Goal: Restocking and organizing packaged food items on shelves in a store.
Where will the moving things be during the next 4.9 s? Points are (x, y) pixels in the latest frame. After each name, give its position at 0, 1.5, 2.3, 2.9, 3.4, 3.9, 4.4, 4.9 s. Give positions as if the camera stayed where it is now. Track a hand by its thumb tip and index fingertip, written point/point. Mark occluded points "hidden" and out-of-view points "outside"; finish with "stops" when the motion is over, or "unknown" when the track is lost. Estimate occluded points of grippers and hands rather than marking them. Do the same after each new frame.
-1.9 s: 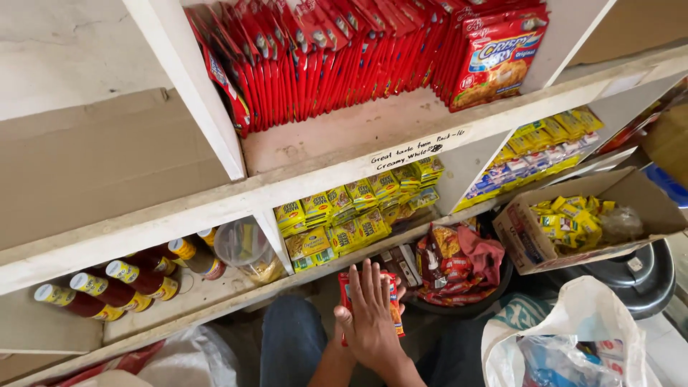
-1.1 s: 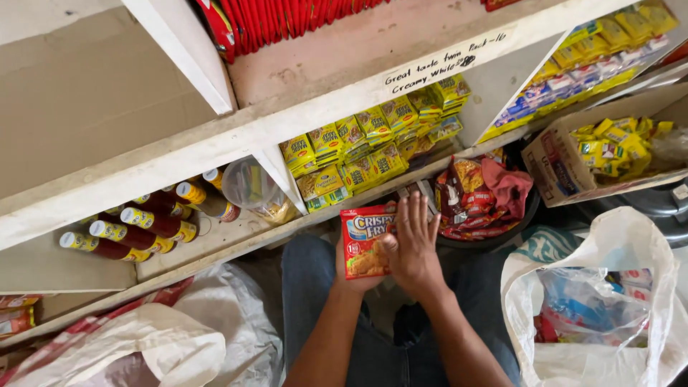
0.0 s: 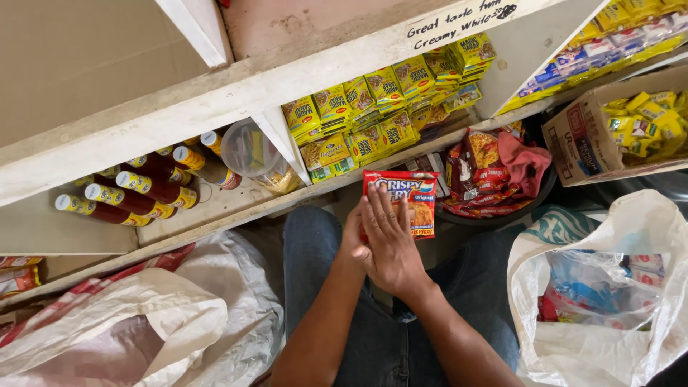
red Crispy Fry packets: (400, 204) (373, 203) (376, 210) (375, 203) (384, 207) (382, 207) (385, 214) (408, 215)
left hand: (357, 206)/(379, 191) (343, 193)/(373, 181) (342, 189)/(375, 177) (337, 197)/(372, 172) (333, 213)/(353, 188) (348, 187)/(387, 176) (350, 180)/(403, 177) (388, 190)/(393, 202)
right hand: (351, 250)/(368, 198) (338, 259)/(359, 206) (350, 230)/(385, 179) (344, 243)/(377, 192) (324, 255)/(351, 199) (352, 234)/(384, 183) (421, 187)/(418, 174) (438, 179)/(439, 198)

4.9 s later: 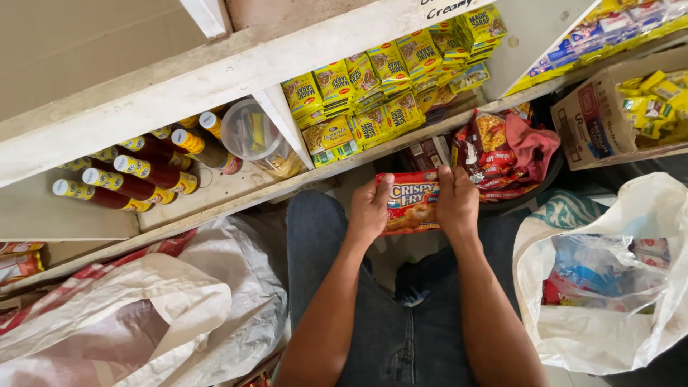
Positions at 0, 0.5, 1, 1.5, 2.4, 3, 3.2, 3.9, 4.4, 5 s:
red Crispy Fry packets: (412, 202) (409, 194) (411, 200) (414, 199) (419, 196) (422, 196) (420, 194) (424, 187) outside outside
left hand: (391, 177)/(397, 190) (383, 173)/(380, 181) (387, 177)/(386, 184) (388, 176)/(385, 183) (394, 181)/(404, 188) (399, 183)/(405, 190) (393, 182)/(401, 193) (395, 184)/(395, 196) outside outside
right hand: (443, 165)/(444, 185) (439, 165)/(438, 178) (445, 168)/(441, 183) (450, 168)/(444, 180) (459, 168)/(453, 182) (462, 166)/(450, 175) (462, 166)/(450, 176) (477, 162)/(465, 162) outside outside

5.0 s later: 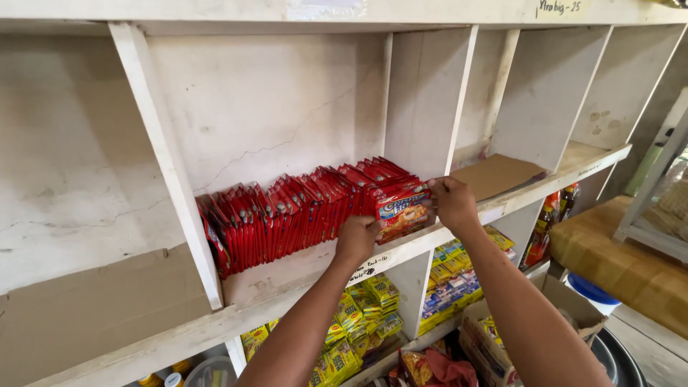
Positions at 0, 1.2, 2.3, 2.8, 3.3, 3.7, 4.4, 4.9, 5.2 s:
red Crispy Fry packets: (403, 213) (411, 212) (408, 210) (388, 220) hidden hidden hidden hidden hidden
left hand: (382, 222)/(379, 231) (381, 236)/(375, 232) (385, 235)/(368, 221) outside outside outside outside outside outside
right hand: (431, 181)/(427, 189) (406, 226)/(420, 216) (497, 318)/(502, 310) outside outside outside outside outside outside

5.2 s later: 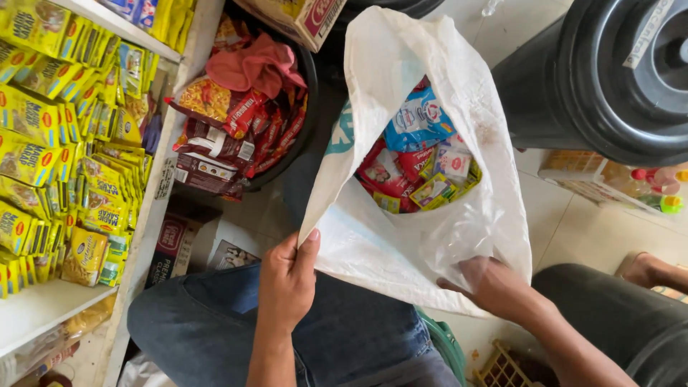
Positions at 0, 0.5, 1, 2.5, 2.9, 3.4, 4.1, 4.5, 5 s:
white woven sack with teal print: (417, 167) (372, 143) (377, 151) (393, 174) (394, 171) (399, 156) (400, 158) (407, 156) (407, 156)
clear plastic bag: (464, 245) (585, 207) hidden hidden hidden hidden hidden hidden hidden
yellow Magic Sarap sachet strip: hidden hidden hidden (480, 142) (475, 137) (447, 147) (398, 165) (396, 180) (190, 304)
left hand: (314, 231)/(325, 242) (292, 220)/(307, 222) (299, 219)/(305, 239) (319, 247)/(338, 250) (307, 248)/(327, 253) (302, 247)/(316, 257) (299, 241)/(304, 264) (286, 253)/(293, 252) outside/(83, 306)
right hand: (445, 286)/(463, 278) (589, 265)/(580, 255) (527, 219)/(529, 206) (468, 147)/(486, 137) (470, 144)/(492, 143) (476, 140)/(481, 132) (385, 182)/(372, 155) (419, 168)/(418, 162) (113, 386)/(64, 354)

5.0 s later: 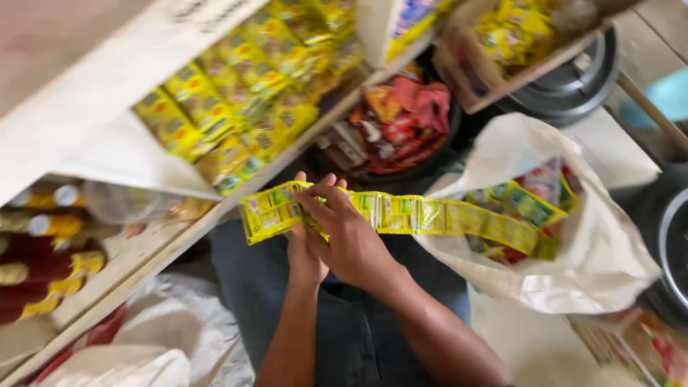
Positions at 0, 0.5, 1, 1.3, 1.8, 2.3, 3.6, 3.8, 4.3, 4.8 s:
yellow Magic Sarap sachet strip: (392, 213) (369, 217) (372, 215) (372, 212) (351, 219) (341, 226) (334, 210) (355, 216) (248, 208) (293, 210)
left hand: (297, 234)/(302, 176) (267, 199)/(290, 178) (282, 200)/(284, 187) (292, 200)/(285, 189) (289, 203)/(287, 178) (305, 202)/(307, 188) (245, 198)/(291, 179) (305, 206)/(320, 188) (161, 228)/(168, 221) (272, 218)/(288, 216)
right hand: (307, 235)/(299, 195) (314, 211)/(321, 195) (323, 201)/(329, 197) (335, 194)/(341, 190) (310, 217)/(303, 197) (328, 193)/(312, 189) (345, 220)/(332, 213) (350, 216)/(339, 208) (404, 213)/(403, 199) (308, 173)/(284, 171)

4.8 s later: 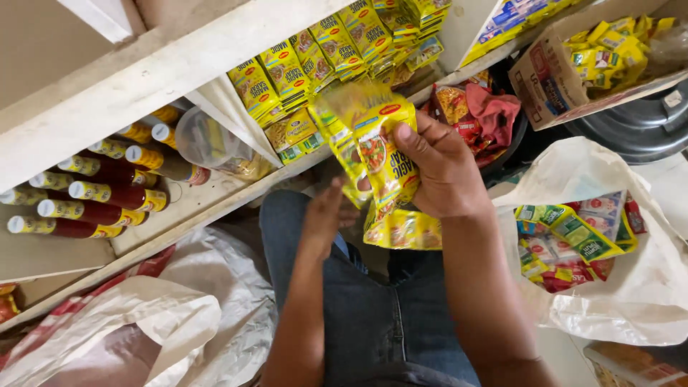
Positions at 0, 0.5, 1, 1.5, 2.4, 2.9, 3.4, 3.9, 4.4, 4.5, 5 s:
yellow Magic Sarap sachet strip: (378, 167) (388, 187) (384, 192) (388, 183) (384, 180) (396, 163) (431, 174) (418, 183) (438, 163) (442, 159) (419, 169)
left hand: (333, 184)/(345, 186) (383, 204)/(389, 187) (385, 180)/(387, 172) (365, 174)/(369, 178) (376, 175)/(364, 160) (345, 159)/(351, 154) (365, 171)/(398, 183) (385, 190)/(388, 169) (378, 187)/(392, 192) (378, 183)/(398, 201) (399, 185)/(404, 183)
right hand: (403, 134)/(377, 130) (433, 141)/(393, 145) (396, 195)/(389, 191) (402, 173)/(396, 169) (399, 177)/(399, 169) (400, 166)/(394, 161) (445, 156)/(432, 148) (433, 167)/(423, 161) (457, 157)/(446, 150) (458, 157)/(448, 149) (431, 163)/(433, 149)

